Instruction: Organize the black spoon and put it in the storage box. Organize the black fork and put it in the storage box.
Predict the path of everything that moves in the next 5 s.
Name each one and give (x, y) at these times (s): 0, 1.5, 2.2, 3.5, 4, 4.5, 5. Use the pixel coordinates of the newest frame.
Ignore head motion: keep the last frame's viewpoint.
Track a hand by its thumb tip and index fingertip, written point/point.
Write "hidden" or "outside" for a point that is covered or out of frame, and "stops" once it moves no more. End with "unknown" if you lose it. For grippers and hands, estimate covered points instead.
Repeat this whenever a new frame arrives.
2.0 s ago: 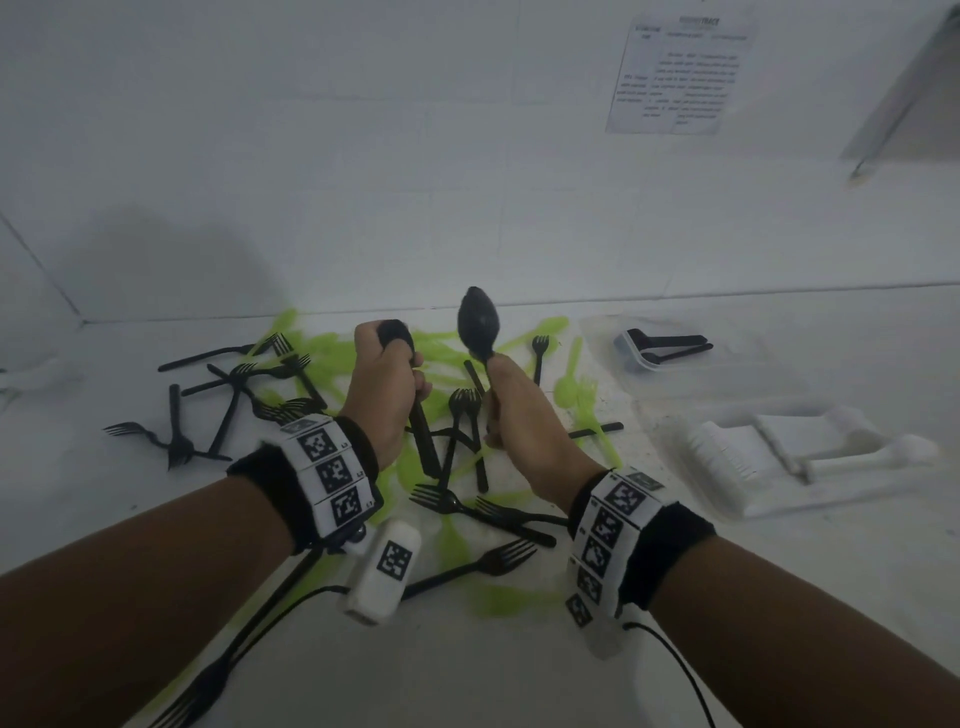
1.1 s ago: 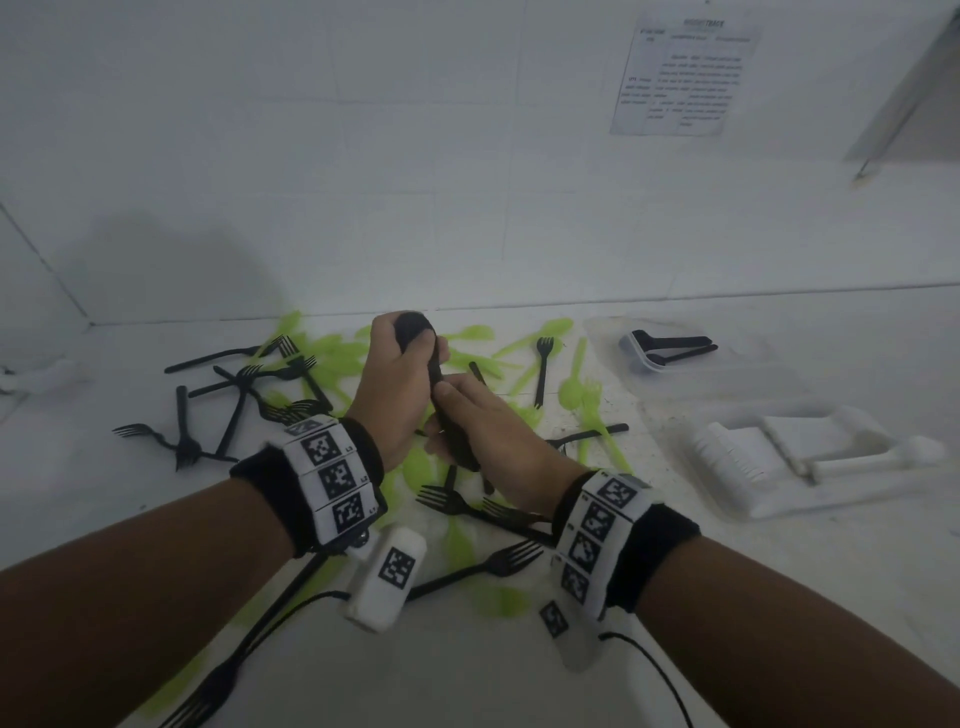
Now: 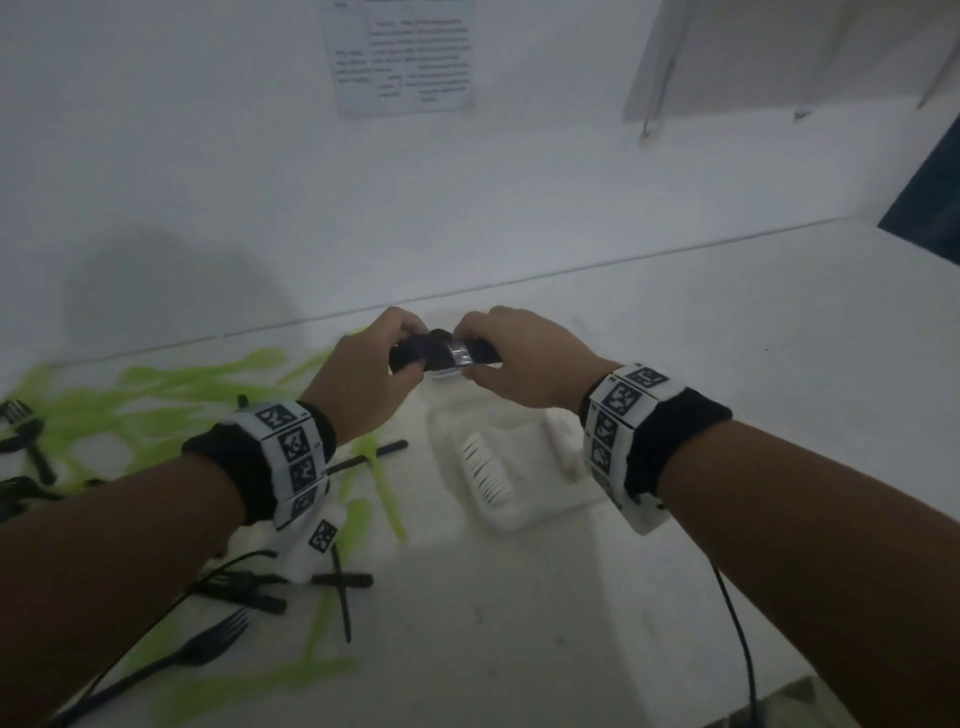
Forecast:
stack of black plastic spoons: (442, 351) (462, 341) (455, 337) hidden (461, 350) stops
bunch of black plastic forks: hidden hidden hidden hidden (333, 554) (325, 507) (303, 463)
small bunch of black plastic forks: (158, 665) (158, 665) (158, 665) (158, 665) (158, 665) (190, 655) (187, 604)
left hand: (414, 368)/(425, 342) (437, 339)/(446, 320) (446, 355)/(448, 321) (275, 399)/(235, 364) (199, 524)/(196, 500) (178, 663)/(160, 657) (188, 618)/(199, 589)
right hand: (467, 371)/(462, 348) (478, 353)/(476, 338) (466, 358)/(475, 334) (295, 354)/(330, 327) (286, 486)/(317, 463) (315, 518)/(331, 512) (303, 473)/(315, 467)

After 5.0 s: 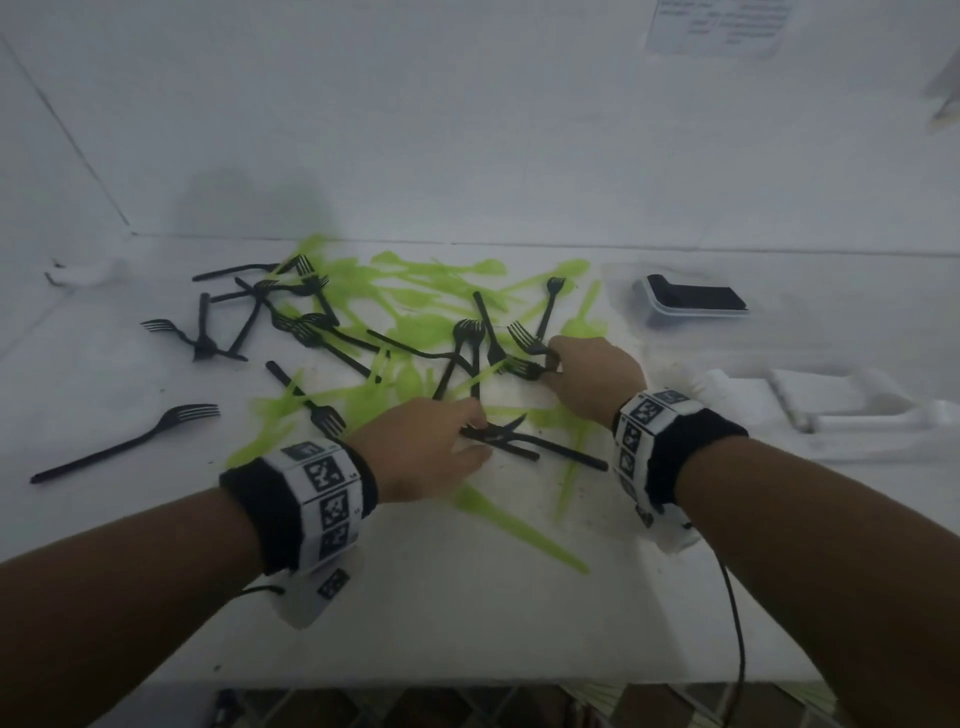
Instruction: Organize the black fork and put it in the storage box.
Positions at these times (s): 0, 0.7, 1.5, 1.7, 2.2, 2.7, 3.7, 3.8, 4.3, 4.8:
bunch of black plastic forks: (549, 357) (535, 404) (514, 430) (527, 401) (570, 357) (545, 361) (552, 340) (559, 334) (546, 299) (545, 304)
small bunch of black plastic forks: (477, 434) (471, 447) (469, 451) (471, 445) (474, 456) (473, 451) (384, 421) (387, 411) (471, 329) (508, 345)
left hand: (488, 442)/(484, 426) (475, 455)/(461, 445) (459, 450)/(463, 442) (469, 452)/(482, 430) (488, 460)/(448, 457) (495, 452)/(449, 420) (409, 413)/(391, 415) (407, 410)/(393, 410) (477, 329)/(469, 334) (494, 334)/(494, 333)
right hand: (549, 365)/(554, 364) (512, 433)/(530, 425) (491, 462)/(509, 471) (514, 431)/(534, 444) (554, 366)/(564, 375) (534, 377)/(545, 380) (552, 352)/(555, 363) (558, 345)/(560, 358) (546, 316)/(539, 309) (552, 320)/(556, 322)

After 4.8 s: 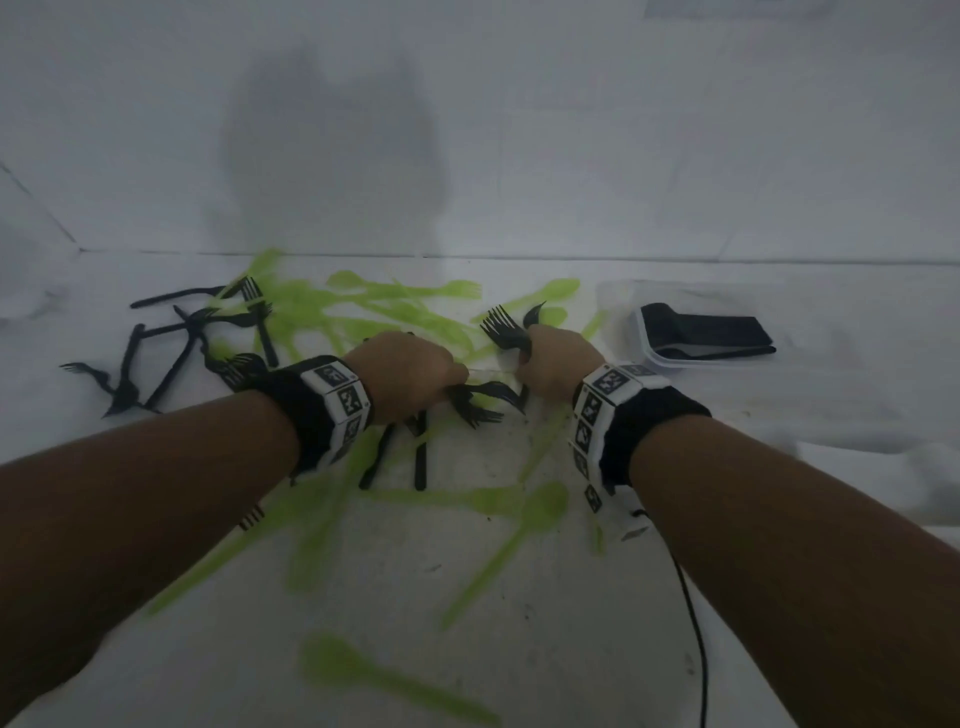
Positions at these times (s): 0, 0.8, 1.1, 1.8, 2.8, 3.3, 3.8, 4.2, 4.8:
bunch of black plastic forks: (518, 339) (520, 305) (470, 330) (453, 360) (427, 361) (302, 383) (246, 328) (183, 367) (317, 357)
small bunch of black plastic forks: (465, 396) (382, 392) (349, 407) (380, 404) (308, 419) (243, 490) (73, 501) (156, 578) (142, 499)
left hand: (447, 384)/(452, 379) (375, 397)/(361, 404) (358, 418)/(339, 422) (394, 429)/(364, 426) (306, 424)/(314, 425) (199, 464)/(249, 445) (65, 514)/(44, 526) (141, 600)/(127, 584) (138, 517)/(113, 518)
right hand: (526, 359)/(530, 360) (513, 328)/(525, 344) (458, 345)/(459, 354) (442, 382)/(460, 399) (415, 384)/(439, 399) (320, 419)/(308, 404) (238, 350)/(259, 368) (156, 385)/(195, 391) (297, 369)/(302, 382)

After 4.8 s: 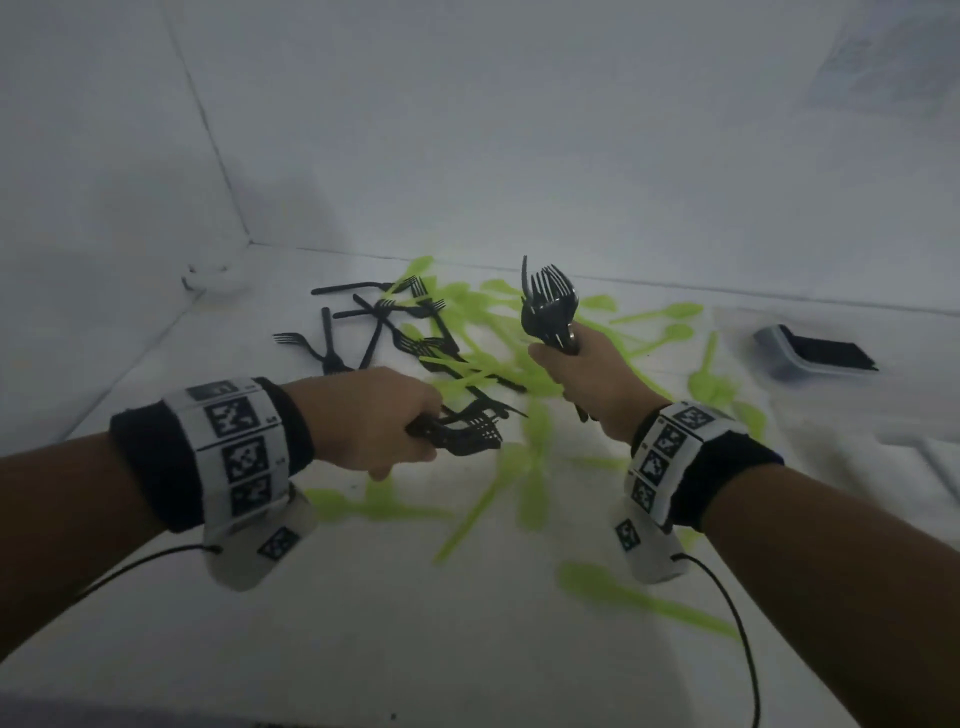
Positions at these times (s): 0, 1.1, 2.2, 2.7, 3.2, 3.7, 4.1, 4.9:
bunch of black plastic forks: (559, 333) (729, 356) (750, 368) (728, 368) (722, 364) (726, 359) (708, 360) (700, 370)
small bunch of black plastic forks: (447, 431) (629, 325) (672, 352) (671, 355) (665, 352) (655, 343) (663, 347) (647, 373)
left hand: (443, 446)/(424, 445) (658, 352)/(641, 342) (715, 369)/(708, 377) (708, 372)/(707, 384) (680, 358)/(691, 362) (666, 346)/(665, 352) (682, 359)/(681, 376) (661, 374)/(668, 385)
right hand: (535, 344)/(545, 353) (712, 356)/(701, 360) (729, 324)/(693, 350) (717, 329)/(684, 339) (716, 329)/(688, 338) (725, 321)/(692, 340) (700, 327)/(673, 334) (701, 326)/(680, 336)

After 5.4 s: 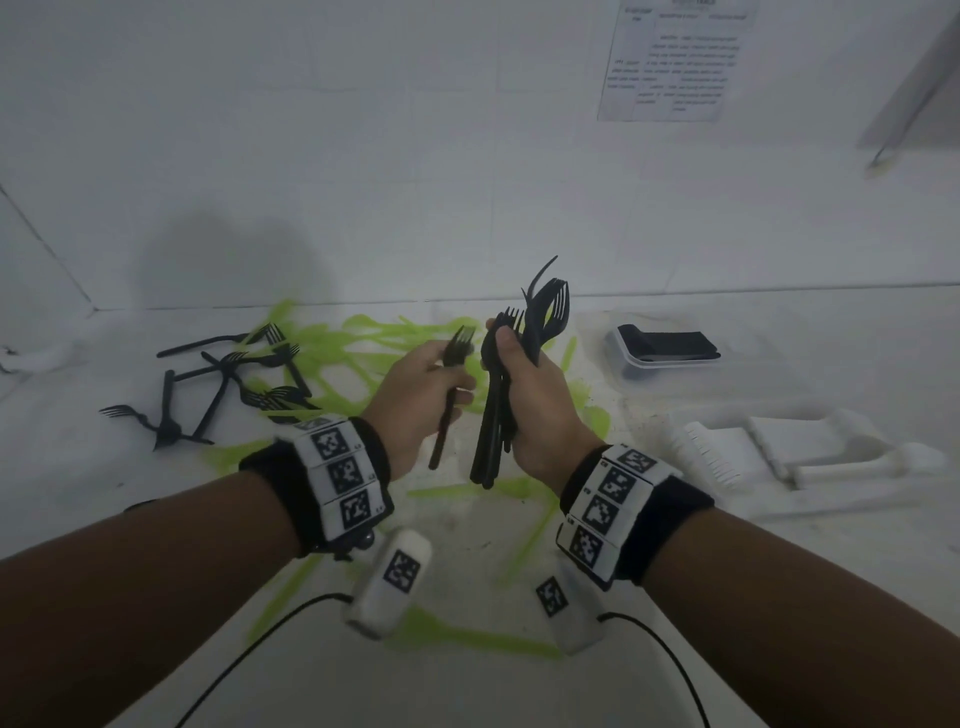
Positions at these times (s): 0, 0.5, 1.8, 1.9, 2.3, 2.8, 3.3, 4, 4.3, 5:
bunch of black plastic forks: (507, 375) (468, 390) (469, 396) (466, 397) (404, 402) (443, 382) (443, 396) (396, 378) (420, 390) (430, 398)
left hand: (463, 368)/(479, 353) (465, 380)/(498, 368) (455, 395)/(468, 343) (453, 400)/(475, 362) (416, 369)/(415, 358) (455, 339)/(448, 348) (441, 360)/(435, 353) (399, 344)/(390, 337) (418, 340)/(410, 335) (425, 356)/(428, 349)
right hand: (503, 331)/(481, 341) (454, 350)/(434, 358) (458, 356)/(436, 364) (452, 361)/(430, 370) (477, 376)/(469, 390) (464, 384)/(458, 391) (466, 383)/(467, 403) (470, 380)/(454, 340) (457, 374)/(428, 336) (446, 379)/(415, 347)

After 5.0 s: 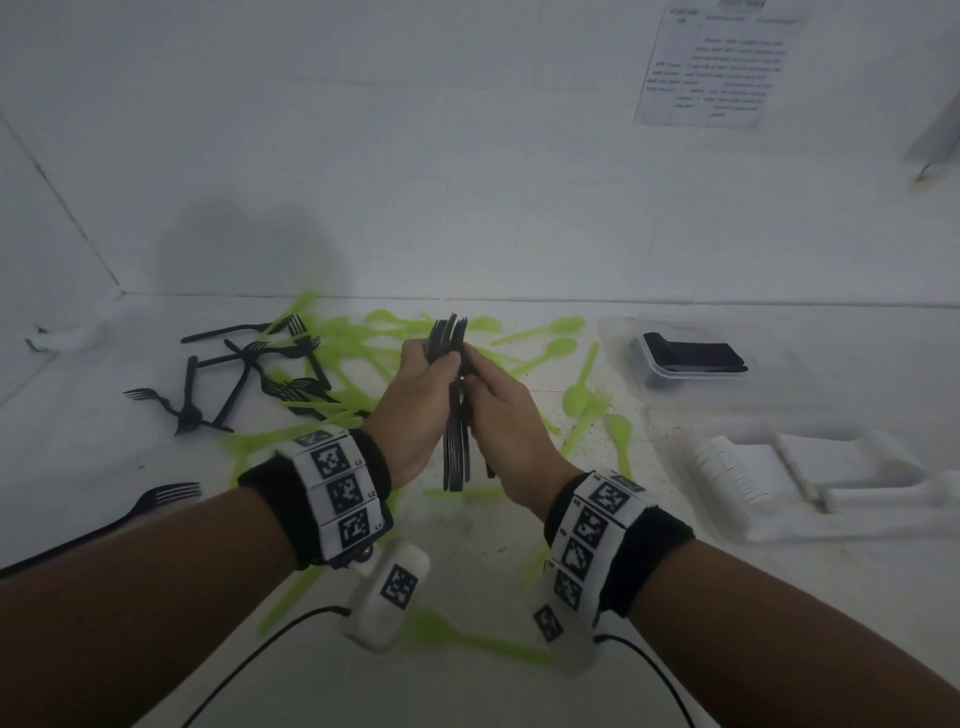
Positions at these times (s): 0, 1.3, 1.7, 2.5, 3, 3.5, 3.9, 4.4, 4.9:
bunch of black plastic forks: (453, 398) (373, 376) (486, 356) (716, 336) (695, 356) (681, 358) stops
left hand: (450, 355)/(453, 348) (367, 328)/(377, 326) (453, 363)/(457, 338) (708, 342)/(693, 313) (683, 377)/(656, 318) (653, 361)/(652, 328) (681, 361)/(662, 319) (678, 377)/(663, 322) (681, 379)/(660, 318)
right hand: (470, 379)/(440, 345) (387, 384)/(367, 421) (511, 375)/(514, 356) (739, 339)/(734, 330) (736, 361)/(727, 354) (716, 372)/(713, 359) (702, 379)/(712, 362) (718, 380)/(719, 363) (706, 378)/(712, 358)

